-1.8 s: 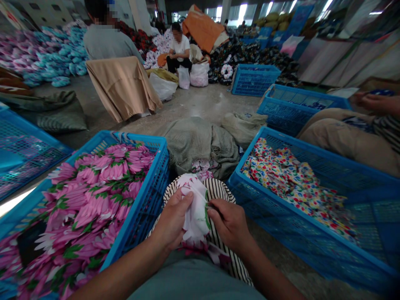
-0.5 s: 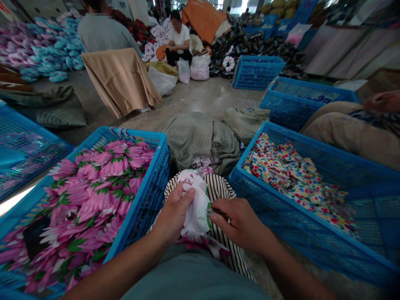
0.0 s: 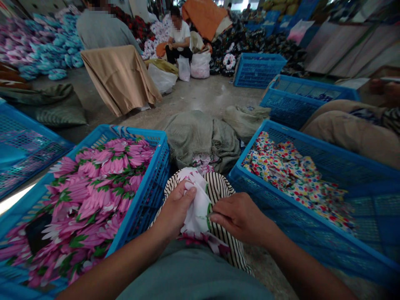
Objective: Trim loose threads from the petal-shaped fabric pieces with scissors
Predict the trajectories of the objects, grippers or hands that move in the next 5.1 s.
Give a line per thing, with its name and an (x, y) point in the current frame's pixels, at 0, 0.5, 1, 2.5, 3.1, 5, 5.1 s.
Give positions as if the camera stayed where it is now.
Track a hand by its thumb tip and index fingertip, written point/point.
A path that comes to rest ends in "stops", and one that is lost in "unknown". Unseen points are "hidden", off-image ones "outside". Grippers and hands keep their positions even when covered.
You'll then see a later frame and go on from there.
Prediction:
pink and white petal-shaped fabric piece: (198, 207) (199, 205) (200, 207) (204, 203) (199, 201) (97, 221) (97, 221)
small thread scissors: (215, 213) (220, 211) (219, 212) (229, 195) (217, 195) (212, 182) (212, 183)
left hand: (197, 188)/(200, 182) (199, 185)/(200, 178) (197, 187)/(199, 183) (200, 190)/(198, 189) (198, 186)/(199, 189) (128, 188)/(125, 188) (160, 191)/(159, 189)
right hand: (211, 217)/(222, 220) (215, 214)/(213, 214) (211, 215)/(219, 221) (227, 191)/(221, 197) (213, 199)/(206, 194) (205, 185)/(207, 182) (200, 184)/(200, 177)

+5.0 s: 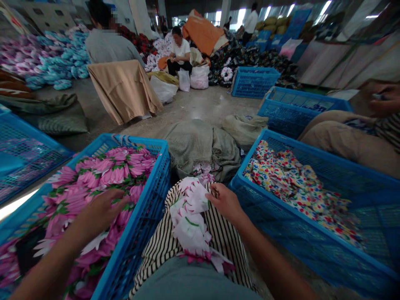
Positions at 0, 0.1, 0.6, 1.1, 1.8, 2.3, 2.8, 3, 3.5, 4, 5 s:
pink and white petal-shaped fabric piece: (196, 197) (195, 194) (202, 207) (202, 222) (201, 220) (202, 216) (204, 216) (203, 214) (202, 224) (203, 225) (205, 219)
small thread scissors: (214, 193) (215, 193) (218, 200) (213, 201) (221, 200) (219, 209) (220, 211) (220, 207) (221, 217) (215, 224) (229, 207)
left hand: (130, 200)/(127, 200) (162, 203)/(161, 200) (205, 194)/(206, 197) (210, 207)/(206, 215) (204, 199)/(200, 204) (203, 193)/(198, 195) (200, 195)/(195, 196) (199, 193)/(193, 196) (196, 208)/(196, 208) (195, 213)/(198, 213) (201, 198)/(200, 196)
right hand: (207, 196)/(209, 192) (202, 195)/(202, 187) (208, 203)/(211, 199) (217, 205)/(207, 208) (224, 198)/(216, 200) (218, 212)/(212, 211) (220, 209)/(218, 225) (223, 200)/(218, 214) (223, 213)/(212, 223) (218, 220)/(209, 233) (220, 205)/(219, 210)

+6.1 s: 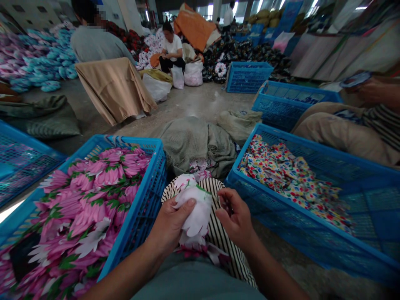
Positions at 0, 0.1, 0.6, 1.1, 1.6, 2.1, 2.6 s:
pink and white petal-shaped fabric piece: (196, 212) (197, 212) (199, 215) (199, 216) (202, 204) (201, 208) (206, 219)
small thread scissors: (227, 206) (227, 201) (220, 198) (230, 194) (228, 203) (227, 205) (232, 207)
left hand: (197, 200)/(200, 196) (197, 201)/(199, 196) (200, 204)/(202, 198) (200, 206)/(204, 204) (198, 220)/(205, 221) (199, 227)/(206, 227) (205, 203)/(204, 212)
right hand: (216, 208)/(217, 196) (218, 206)/(217, 195) (218, 201)/(213, 192) (232, 193)/(222, 187) (219, 201)/(217, 203) (217, 202)/(215, 203) (218, 206)/(218, 204)

